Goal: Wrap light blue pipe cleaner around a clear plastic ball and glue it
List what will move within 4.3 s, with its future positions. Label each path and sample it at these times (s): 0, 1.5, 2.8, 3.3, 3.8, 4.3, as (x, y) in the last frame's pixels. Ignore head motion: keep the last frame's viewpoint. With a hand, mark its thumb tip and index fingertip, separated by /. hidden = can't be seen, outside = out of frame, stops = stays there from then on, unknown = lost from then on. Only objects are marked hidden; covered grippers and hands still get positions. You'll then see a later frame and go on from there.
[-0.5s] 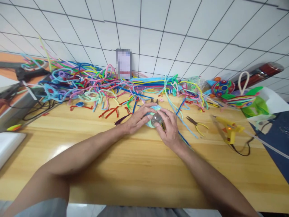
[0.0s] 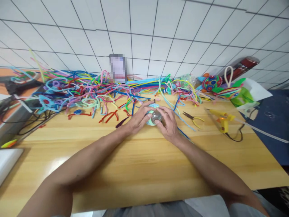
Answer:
left hand: (151, 116)/(157, 111) (152, 116)/(156, 112) (151, 116)/(154, 111) (151, 116)/(154, 107) (151, 114)/(155, 106) (152, 117)/(153, 104)

